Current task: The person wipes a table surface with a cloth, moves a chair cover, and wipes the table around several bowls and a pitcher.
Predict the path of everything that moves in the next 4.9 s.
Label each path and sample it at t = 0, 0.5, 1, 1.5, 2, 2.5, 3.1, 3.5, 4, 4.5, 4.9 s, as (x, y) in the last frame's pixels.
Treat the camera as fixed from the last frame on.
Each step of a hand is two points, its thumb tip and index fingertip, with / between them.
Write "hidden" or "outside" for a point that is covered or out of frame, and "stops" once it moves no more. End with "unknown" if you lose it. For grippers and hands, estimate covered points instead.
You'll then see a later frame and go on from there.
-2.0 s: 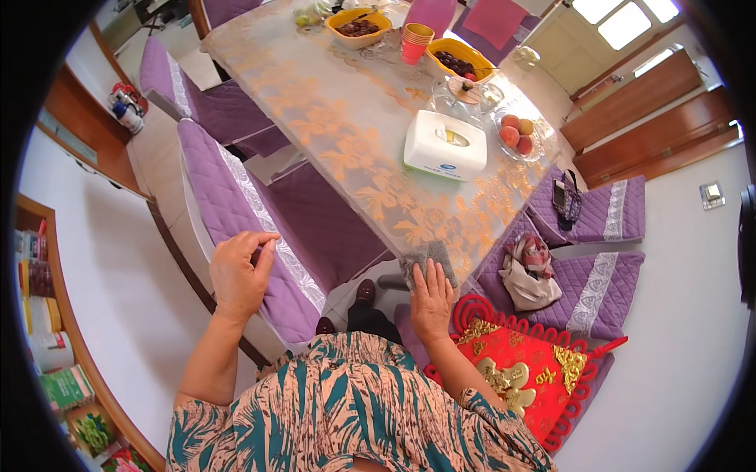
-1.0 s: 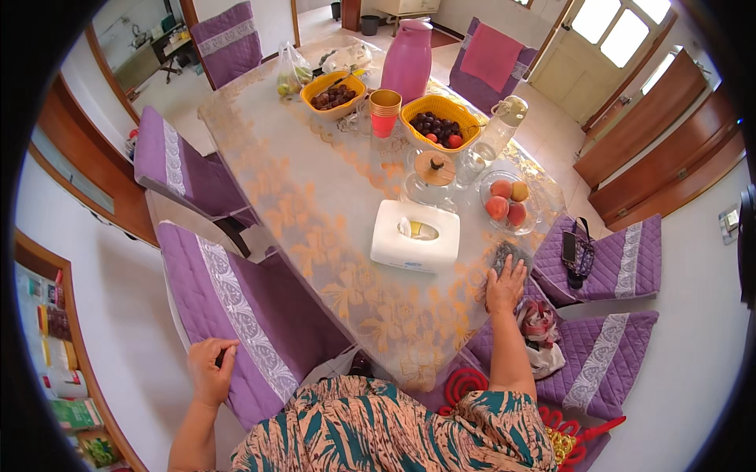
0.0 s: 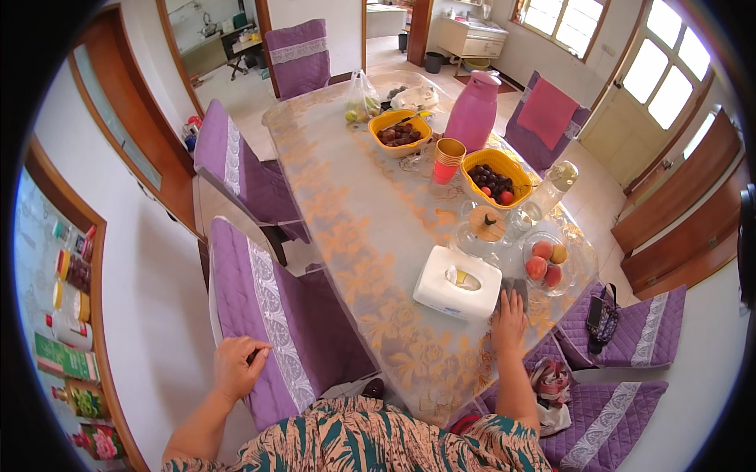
gray cleaning cloth: (513, 296) (431, 379) (439, 386) (445, 385) (484, 344) (519, 299) (522, 328) (520, 309) (439, 362) (430, 333) (489, 339)
right hand: (496, 313)/(504, 291) (419, 402)/(423, 378) (423, 400)/(432, 381) (425, 400)/(437, 379) (467, 363)/(479, 341) (503, 306)/(506, 289) (513, 344)/(522, 326) (504, 322)/(512, 300) (424, 385)/(427, 359) (424, 360)/(422, 336) (464, 351)/(484, 332)

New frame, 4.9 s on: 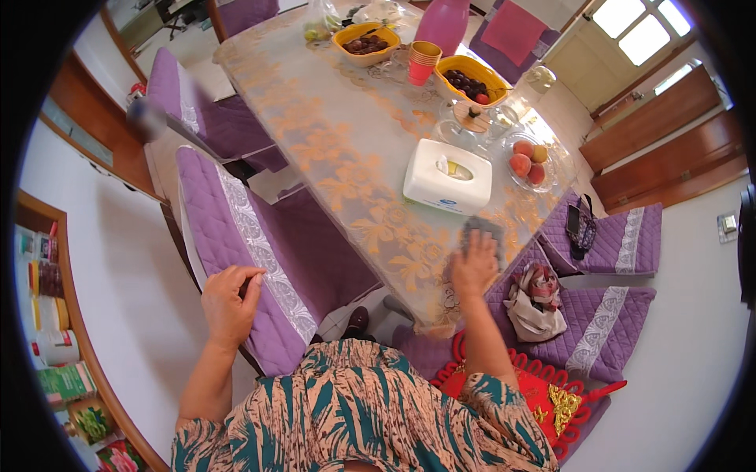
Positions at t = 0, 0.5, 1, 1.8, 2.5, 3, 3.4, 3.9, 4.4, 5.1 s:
gray cleaning cloth: (481, 238) (482, 245) (499, 235) (444, 281) (431, 292) (362, 355) (337, 334) (373, 333) (375, 331) (404, 334)
chair with purple quilted cover: (267, 257) (267, 257) (267, 257) (267, 257) (267, 257) (266, 244) (277, 253) (292, 262) (299, 268) (321, 268)
left hand: (258, 278)/(261, 275) (258, 279)/(261, 277) (258, 281)/(260, 278) (240, 294)/(243, 286) (175, 192)/(173, 177) (192, 145)/(210, 141) (205, 134)/(206, 160) (209, 149)/(210, 179) (210, 162)/(212, 187) (244, 158)/(246, 180)
right hand: (458, 253)/(475, 231) (467, 264)/(476, 241) (479, 245)/(493, 227) (422, 301)/(440, 276) (413, 306)/(424, 288) (371, 361)/(369, 353) (362, 367)/(342, 350) (408, 364)/(381, 355) (411, 353)/(387, 351) (442, 359)/(419, 359)

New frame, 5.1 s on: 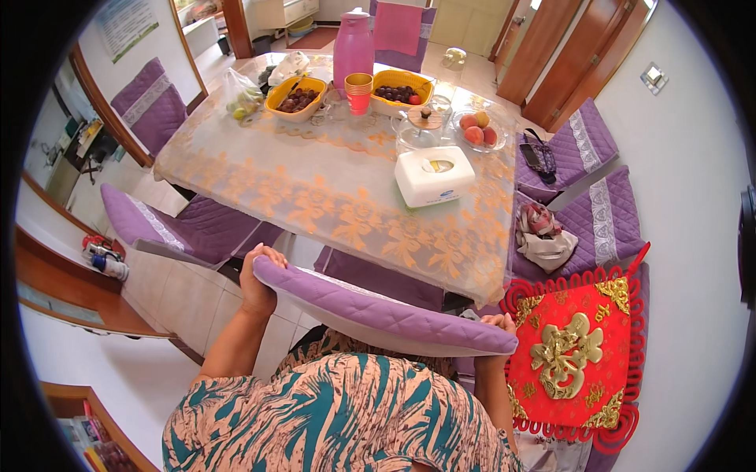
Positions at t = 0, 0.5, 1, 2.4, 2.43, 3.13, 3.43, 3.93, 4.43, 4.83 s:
gray cleaning cloth: (470, 316) (496, 320) (457, 260) (268, 198) (266, 198) (272, 173) (352, 155) (359, 164) (395, 148) (393, 151)
chair with purple quilted cover: (380, 302) (385, 302) (393, 265) stops
left hand: (258, 246)/(271, 264) (265, 249)/(288, 264) (184, 231)/(188, 212) (229, 164)/(224, 151) (233, 164)/(227, 150) (239, 165)/(231, 151) unknown
right hand: (510, 315)/(494, 327) (525, 326)/(512, 332) (475, 236)/(474, 248) (275, 203)/(266, 188) (276, 203)/(267, 187) (283, 181)/(276, 163) (347, 175)/(348, 152) (329, 183)/(347, 162) (374, 156)/(390, 143) (379, 159)/(388, 144)

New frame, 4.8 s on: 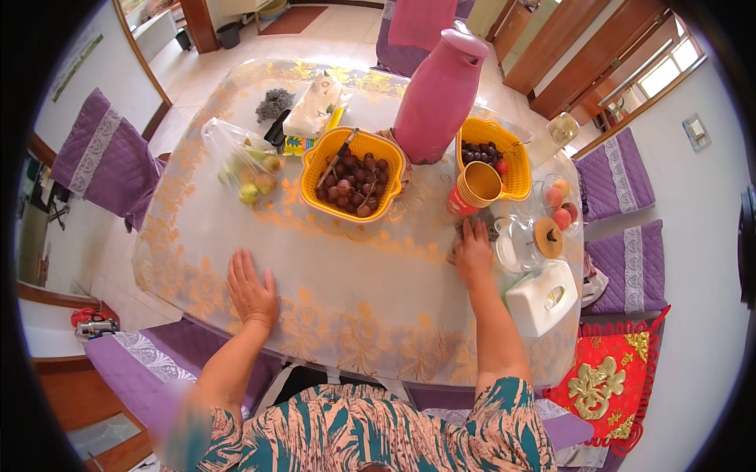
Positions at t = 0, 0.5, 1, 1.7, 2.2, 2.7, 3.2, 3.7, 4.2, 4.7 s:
gray cleaning cloth: (475, 234) (464, 333) (483, 263) (398, 239) (388, 303) (474, 328) (420, 322) (545, 354) (554, 346) (442, 320)
right hand: (457, 244)/(466, 221) (430, 371)/(453, 338) (439, 279)/(471, 259) (384, 279)/(384, 249) (382, 347)/(381, 312) (445, 365)/(463, 332) (416, 368)/(417, 333) (521, 361)/(542, 345) (532, 347)/(552, 335) (419, 369)/(427, 330)

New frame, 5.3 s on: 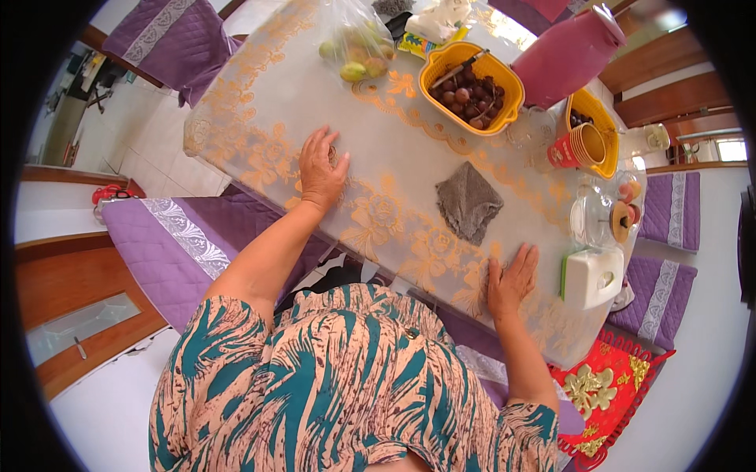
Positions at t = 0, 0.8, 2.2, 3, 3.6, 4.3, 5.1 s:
gray cleaning cloth: (469, 203) (439, 179) (356, 153) (277, 139) (394, 108) (388, 140) (386, 101)
left hand: (344, 155)/(333, 133) (436, 206)/(458, 182) (378, 178)/(370, 144) (309, 146)/(289, 122) (415, 123)/(400, 94) (405, 157)/(395, 121) (413, 118)/(400, 82)
right hand: (492, 261)/(523, 242) (490, 264)/(526, 247) (493, 262)/(526, 246) (477, 282)/(502, 256) (474, 294)/(497, 262) (473, 291)/(492, 259) (473, 291)/(490, 264)

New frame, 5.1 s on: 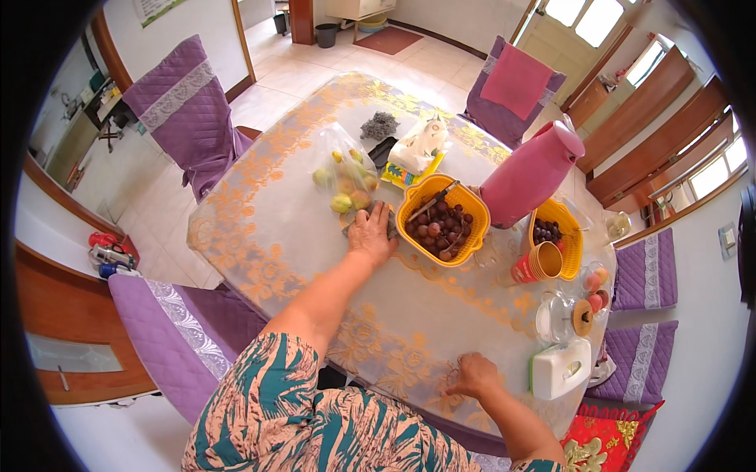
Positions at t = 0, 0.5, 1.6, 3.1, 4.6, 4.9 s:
left hand: (393, 242)/(383, 208) (379, 248)/(381, 221) (379, 232)/(383, 213) (381, 234)/(386, 210) (389, 228)/(385, 201) (385, 227)/(388, 205)

